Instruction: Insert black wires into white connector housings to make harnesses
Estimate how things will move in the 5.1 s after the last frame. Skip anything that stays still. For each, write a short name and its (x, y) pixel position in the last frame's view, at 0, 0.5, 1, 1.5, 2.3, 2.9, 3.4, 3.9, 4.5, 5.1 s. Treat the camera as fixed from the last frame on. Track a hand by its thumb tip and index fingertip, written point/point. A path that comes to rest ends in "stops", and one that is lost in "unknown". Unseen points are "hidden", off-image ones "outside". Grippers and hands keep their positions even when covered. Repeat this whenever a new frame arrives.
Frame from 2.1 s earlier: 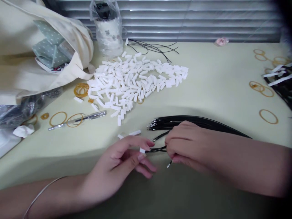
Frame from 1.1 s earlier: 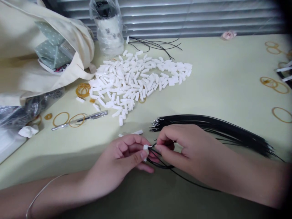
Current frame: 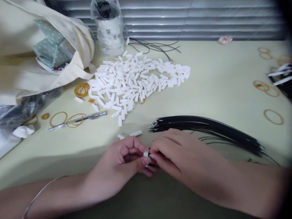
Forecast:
white connector housing with black wires: (146, 156) (143, 196) (157, 192) (153, 173) (146, 156) (142, 149) (143, 151) (143, 156) (147, 163) (148, 161)
black wire: (201, 139) (204, 175) (221, 167) (213, 191) hidden hidden hidden hidden hidden hidden
black wire: hidden hidden hidden hidden (162, 150) (176, 143) (169, 145) (153, 152) (172, 155) (175, 152)
left hand: (153, 160)/(147, 160) (143, 208)/(142, 192) (162, 195)/(156, 194) (158, 180)/(156, 179) (150, 159)/(147, 152) (148, 152)/(144, 143) (148, 153)/(145, 148) (150, 156)/(146, 155) (154, 164)/(148, 161) (154, 162)/(147, 158)
right hand: (155, 155)/(159, 163) (226, 178)/(203, 150) unknown

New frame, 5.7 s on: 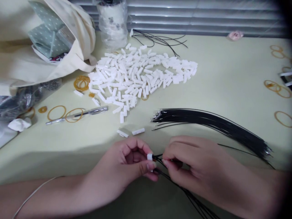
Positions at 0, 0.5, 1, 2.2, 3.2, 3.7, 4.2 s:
white connector housing with black wires: (150, 159) (155, 163) (148, 153) (155, 165) (150, 153) (151, 156) (152, 157)
black wire: (182, 163) (218, 177) hidden hidden hidden hidden hidden
black wire: (194, 124) (161, 130) (165, 162) (187, 169) hidden hidden hidden
black wire: hidden hidden hidden hidden (206, 128) (164, 162) hidden
left hand: (158, 164)/(150, 158) (161, 166)/(157, 163) (155, 154)/(150, 152) (158, 168)/(158, 161) (156, 159)/(152, 147) (156, 159)/(153, 150) (157, 162)/(152, 152)
right hand: (169, 160)/(172, 172) (168, 126)/(167, 130) (176, 162)/(171, 173) (177, 160)/(180, 165) (192, 132)/(191, 140) (182, 166)/(188, 178) unknown

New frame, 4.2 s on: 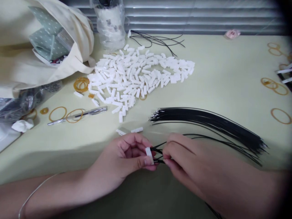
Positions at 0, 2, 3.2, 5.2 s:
left hand: (154, 159)/(150, 150) (153, 155)/(148, 148) (155, 156)/(151, 147) (157, 152)/(163, 158)

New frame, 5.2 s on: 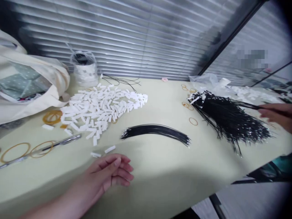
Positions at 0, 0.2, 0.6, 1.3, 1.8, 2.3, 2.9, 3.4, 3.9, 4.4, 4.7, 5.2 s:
white connector housing: (110, 149) (110, 149) (110, 149) (119, 160) (120, 169) (123, 173) (121, 166) (121, 167) (121, 172) (123, 174) (122, 171) (121, 168)
black wire: hidden hidden hidden hidden hidden hidden (140, 148) (140, 150) (136, 159) (137, 157) (139, 154) (137, 153)
left hand: (124, 160)/(129, 164) (123, 161)/(128, 175) (133, 208)/(130, 195) (120, 163)/(117, 163) (125, 170)/(117, 171) (127, 173)/(123, 171) (123, 166)/(120, 165) (124, 166)/(119, 168) (126, 169)/(120, 173) (129, 172)/(121, 174) (126, 169)/(120, 171) (126, 166)/(119, 169)

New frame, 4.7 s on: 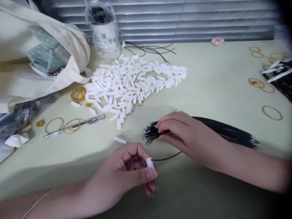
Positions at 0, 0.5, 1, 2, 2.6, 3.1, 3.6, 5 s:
black wire: (179, 153) (176, 152) (159, 156) (177, 155) hidden hidden hidden (164, 151)
black wire: hidden (180, 137) (178, 156) (177, 156) hidden hidden hidden (164, 152)
black wire: hidden hidden hidden hidden (184, 151) (187, 153) (186, 152) (164, 153)
left hand: (160, 172)/(150, 170) (160, 169)/(149, 167) (159, 167)/(149, 166) (161, 172)/(149, 169) (159, 167)/(148, 165) (158, 167)/(147, 166) (159, 169)/(147, 168) (156, 166)/(150, 162)
right hand: (161, 134)/(161, 135) (169, 140)/(171, 146) (171, 153)/(174, 163) (162, 134)/(163, 138) (174, 155)/(176, 163) (169, 153)/(171, 163) (166, 152)/(168, 162) (181, 161)/(182, 173)

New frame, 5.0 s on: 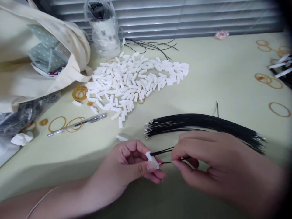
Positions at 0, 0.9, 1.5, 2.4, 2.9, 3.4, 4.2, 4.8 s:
white connector housing: (152, 161) (150, 160) (153, 164) (149, 156) (149, 156) (150, 162) (149, 157) (148, 158)
black wire: (167, 149) (165, 149) (182, 148) (170, 143) (168, 143) (161, 153) (172, 143) (164, 147)
black wire: (167, 150) (165, 150) (182, 149) (170, 144) (168, 144) (161, 154) (172, 144) (164, 147)
black wire: (167, 151) (165, 151) (182, 151) (170, 144) (168, 145) (161, 154) (172, 144) (164, 148)
black wire: (186, 158) (161, 164) (185, 157) (169, 154) (165, 154) (167, 154) (170, 154) (162, 158)
black wire: hidden hidden hidden (194, 146) (184, 157) (160, 170) (172, 160) (163, 160)
black wire: hidden hidden hidden hidden hidden hidden (190, 159) (181, 158)
left hand: (159, 165)/(152, 160) (156, 161)/(150, 161) (161, 164)/(151, 163) (154, 156)/(150, 159) (155, 159)/(150, 158) (159, 165)/(151, 164) (156, 156)/(150, 158) (156, 159)/(149, 160)
right hand: (184, 159)/(185, 171) (187, 173)/(169, 175) (164, 126)/(165, 128) (184, 154)/(187, 160) (182, 155)/(178, 167) (168, 169)/(168, 181) (185, 161)/(190, 167) (177, 157)/(177, 168)

